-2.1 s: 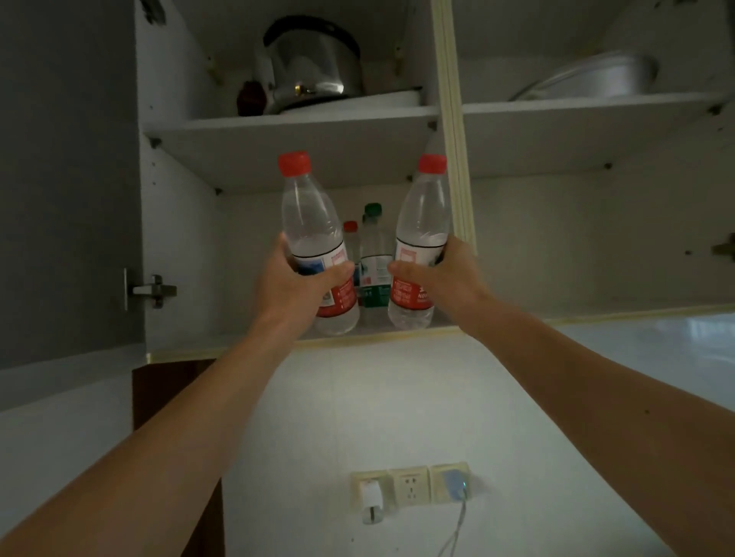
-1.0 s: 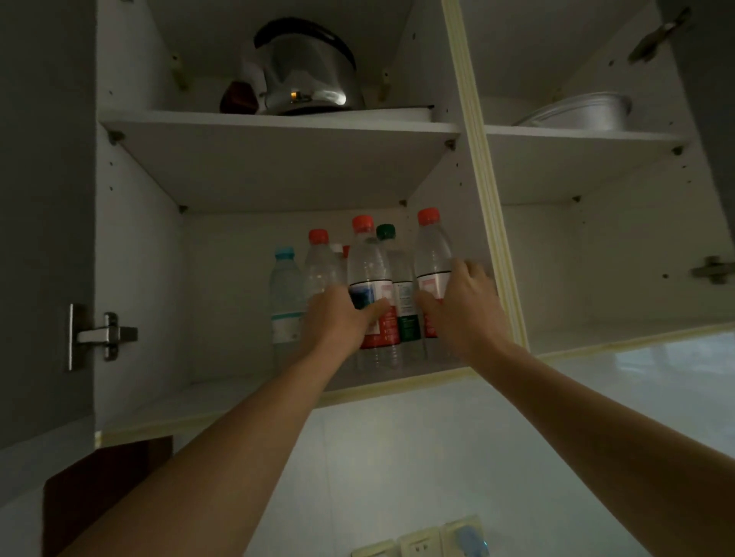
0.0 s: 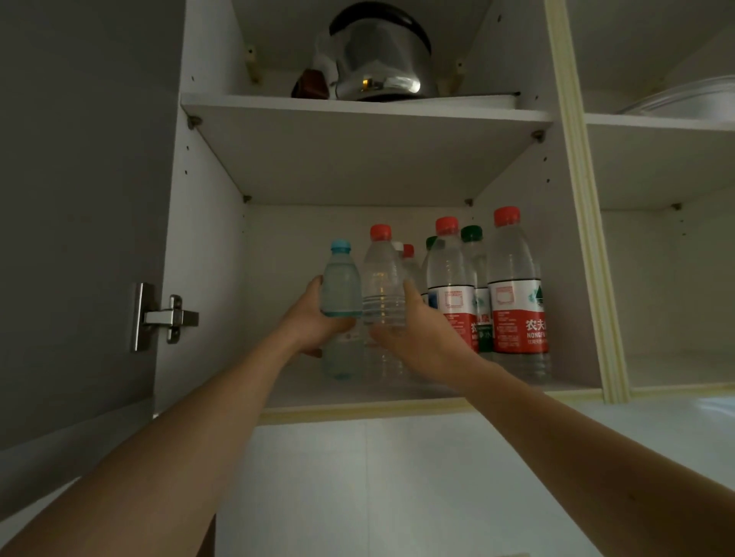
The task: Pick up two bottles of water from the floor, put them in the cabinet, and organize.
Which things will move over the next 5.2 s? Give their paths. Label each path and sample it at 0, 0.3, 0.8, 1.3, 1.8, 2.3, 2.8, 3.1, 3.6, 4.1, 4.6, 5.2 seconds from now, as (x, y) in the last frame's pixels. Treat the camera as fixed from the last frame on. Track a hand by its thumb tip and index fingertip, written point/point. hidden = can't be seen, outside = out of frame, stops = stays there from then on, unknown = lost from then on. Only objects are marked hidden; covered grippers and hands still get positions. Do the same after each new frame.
red-capped bottle with red label: (452, 299) (452, 299) (452, 299) (452, 299) (452, 299) (452, 299) (452, 299) (452, 299) (452, 299) (450, 300) (407, 306) (372, 309)
blue-tinted bottle with blue cap: (341, 308) (312, 310) (282, 311) (278, 314) (270, 316) (262, 316) (260, 317) (268, 306) stops
unlabeled clear bottle with red cap: (384, 301) (374, 302) (324, 307) (313, 310) (302, 312) (290, 312) (290, 313) (304, 282) stops
clear ribbed bottle with small white cap: (399, 253) (399, 253) (399, 253) (399, 253) (399, 253) (399, 253) (399, 253) (399, 253) (399, 253) (394, 306) (354, 310) (336, 310)
left hand: (357, 320)/(349, 294) (333, 320)/(320, 287) (297, 324)/(276, 277) (289, 353)/(289, 268) (276, 347)/(278, 274) (257, 343)/(266, 272) (276, 338)/(265, 270) (304, 311)/(281, 265) (413, 300)/(378, 251) (408, 321)/(388, 276) (364, 327)/(347, 267) (348, 330)/(329, 274)
right hand: (371, 320)/(382, 295) (362, 331)/(387, 292) (316, 331)/(344, 290) (311, 337)/(326, 311) (300, 337)/(314, 314) (286, 338)/(303, 314) (295, 331)/(309, 312) (330, 300)/(329, 291) (429, 292)/(456, 240) (432, 318)/(471, 275) (397, 327)/(413, 307) (367, 330)/(382, 315)

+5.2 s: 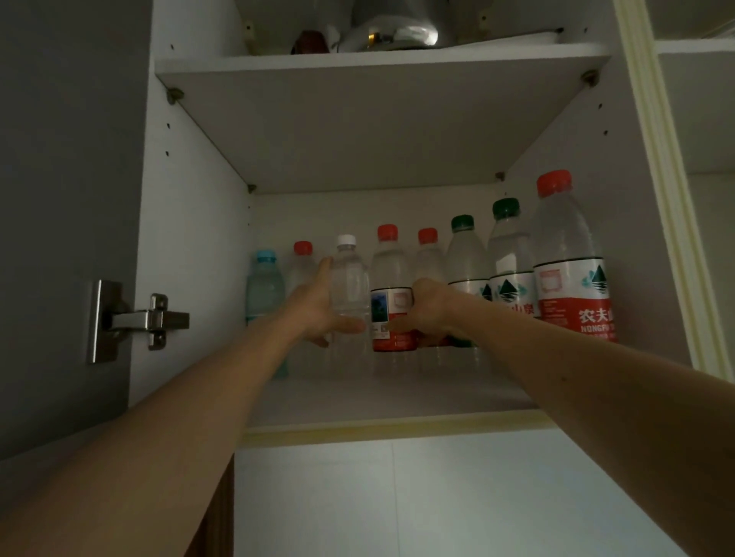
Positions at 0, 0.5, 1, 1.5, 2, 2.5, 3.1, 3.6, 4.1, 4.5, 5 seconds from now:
red-capped bottle with red label: (571, 276) (571, 276) (571, 276) (571, 276) (571, 276) (560, 280) (561, 280) (559, 278) (558, 281) (544, 284) (525, 287)
clear ribbed bottle with small white cap: (349, 304) (343, 307) (342, 309) (340, 309) (367, 295) stops
green-capped bottle with green label: (513, 284) (513, 284) (513, 284) (513, 284) (513, 284) (513, 284) (510, 288) (411, 276) (301, 302) (302, 294) (302, 294)
left hand: (365, 327)/(341, 264) (355, 343)/(354, 251) (353, 339)/(354, 263) (356, 337)/(347, 258) (401, 262)/(371, 222) (504, 236)/(480, 227) (527, 221)/(499, 199) (410, 188)/(415, 183) (305, 215)/(292, 208) (415, 225)/(396, 157) (490, 304)/(479, 261)
right hand: (386, 326)/(403, 308) (377, 326)/(390, 311) (374, 329)/(388, 315) (375, 326)/(389, 317) (471, 249)/(465, 231) (542, 301)/(594, 246) (550, 307)/(589, 269) (546, 307)/(582, 281) (540, 309)/(577, 285) (527, 312)/(562, 290) (511, 321)/(535, 299)

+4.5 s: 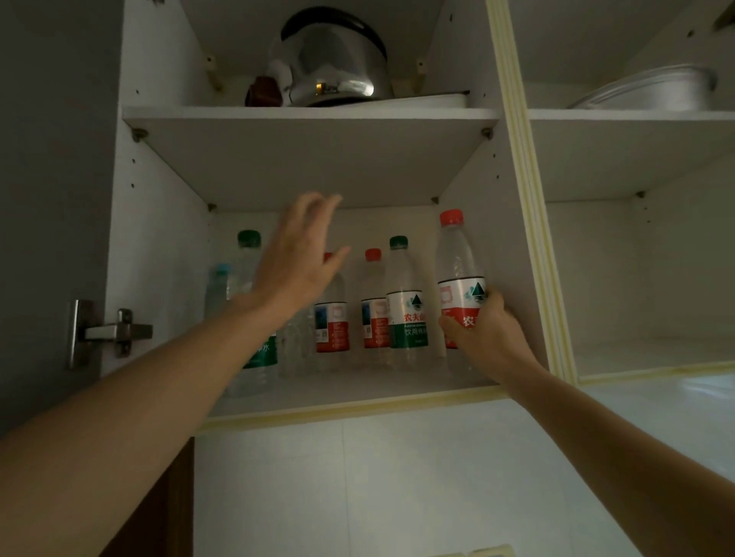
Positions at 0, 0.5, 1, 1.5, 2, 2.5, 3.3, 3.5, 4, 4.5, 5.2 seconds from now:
red-capped bottle with red label: (461, 294) (450, 296) (440, 300) (435, 300) (435, 301) (435, 301) (434, 302) (433, 303) (424, 303) (426, 303) (520, 333)
red-capped bottle with red label: (374, 308) (374, 308) (374, 308) (374, 308) (373, 308) (365, 310) (362, 281) stops
left hand: (350, 248)/(334, 193) (418, 311)/(409, 275) (423, 312)/(404, 275) (374, 251)/(360, 236) (371, 256)/(369, 250) (365, 254)/(361, 253) (414, 346)/(409, 261) (418, 349)/(410, 261) (408, 341)/(398, 271) (390, 329)/(390, 276) (384, 398)/(387, 455)
right hand: (441, 317)/(471, 299) (433, 324)/(455, 306) (424, 333)/(437, 319) (421, 315)/(449, 270) (420, 320)/(437, 263) (422, 322)/(437, 262) (449, 326)/(432, 263) (451, 339)/(430, 265) (432, 338)/(419, 275) (430, 325)/(421, 274) (500, 376)/(544, 435)

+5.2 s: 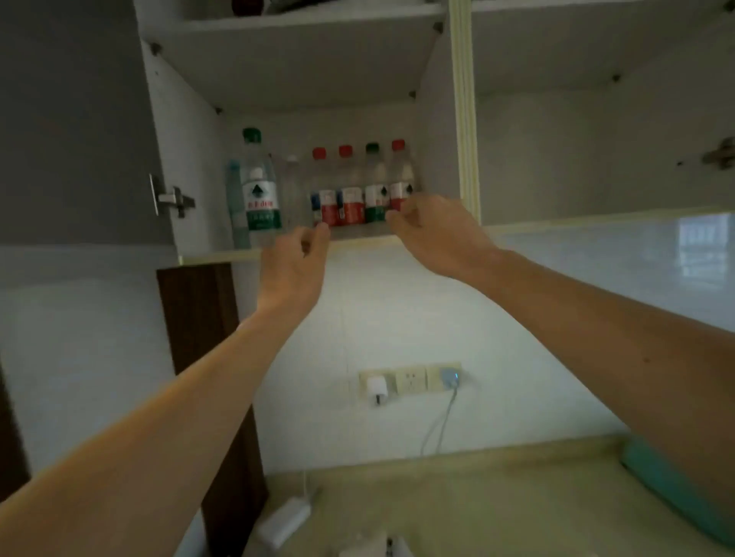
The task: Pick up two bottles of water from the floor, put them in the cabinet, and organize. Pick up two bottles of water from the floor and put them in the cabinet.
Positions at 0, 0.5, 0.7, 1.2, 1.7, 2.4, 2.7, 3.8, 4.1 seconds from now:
left hand: (325, 220)/(330, 252) outside outside outside outside outside outside outside outside
right hand: (391, 209)/(413, 240) outside outside outside outside outside outside outside outside

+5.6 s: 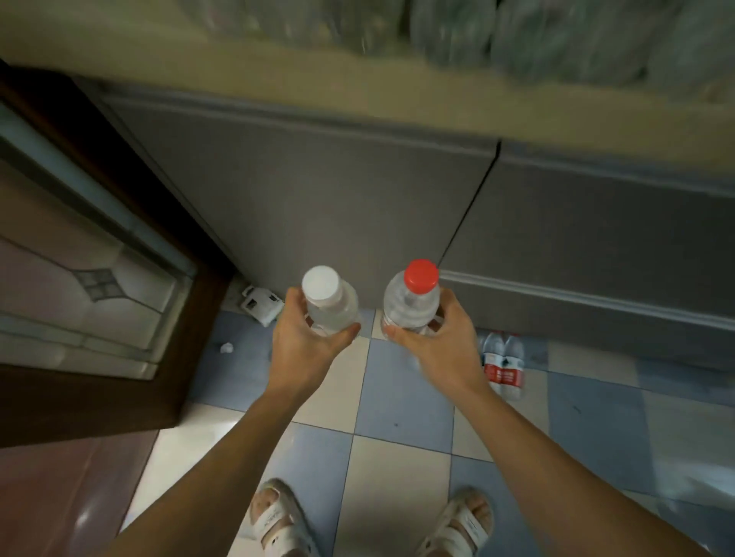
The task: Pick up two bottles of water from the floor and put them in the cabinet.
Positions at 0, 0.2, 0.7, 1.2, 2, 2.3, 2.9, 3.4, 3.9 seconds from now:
clear bottle with wide white cap: (330, 302) (119, 104) hidden hidden hidden hidden hidden hidden hidden
red-capped bottle with red label: (411, 301) (404, 128) hidden hidden hidden hidden hidden hidden hidden
left hand: (363, 328)/(325, 284) (250, 209)/(163, 92) unknown
right hand: (388, 329)/(414, 288) (348, 217)/(409, 139) unknown

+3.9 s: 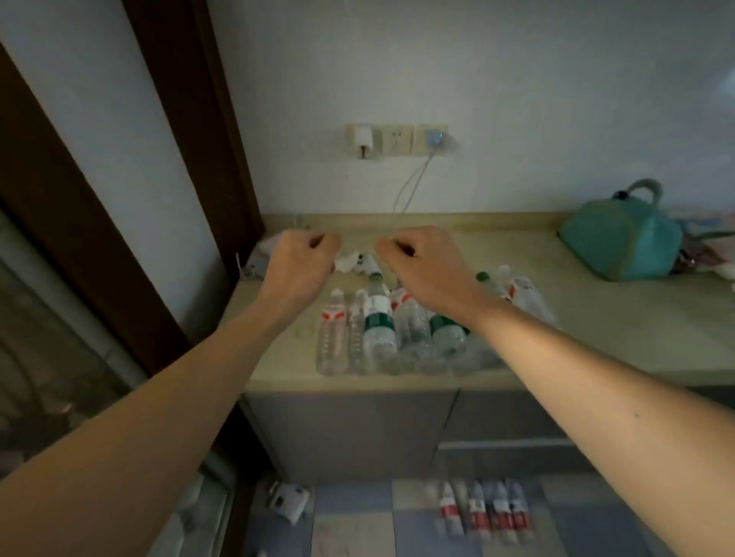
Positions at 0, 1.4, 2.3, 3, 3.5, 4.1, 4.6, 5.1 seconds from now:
small red-capped bottle with red label: (450, 510) (457, 515) (447, 547) (443, 523) (437, 525) (436, 523) (445, 497) (380, 368)
red-capped bottle with red label: (479, 512) (482, 517) (469, 549) (466, 522) (463, 518) (465, 518) (488, 490) (492, 367)
left hand: (334, 230)/(326, 271) (458, 513)/(440, 493) (451, 519)/(443, 513) (442, 522)/(437, 505) (444, 537)/(429, 507) (444, 534)/(427, 514) (456, 514)/(429, 488) (393, 388)/(352, 350)
right hand: (379, 238)/(411, 265) (477, 507)/(481, 492) (453, 521)/(457, 518) (458, 520)/(465, 506) (453, 526)/(465, 501) (451, 530)/(458, 512) (466, 514)/(471, 489) (425, 394)/(440, 354)

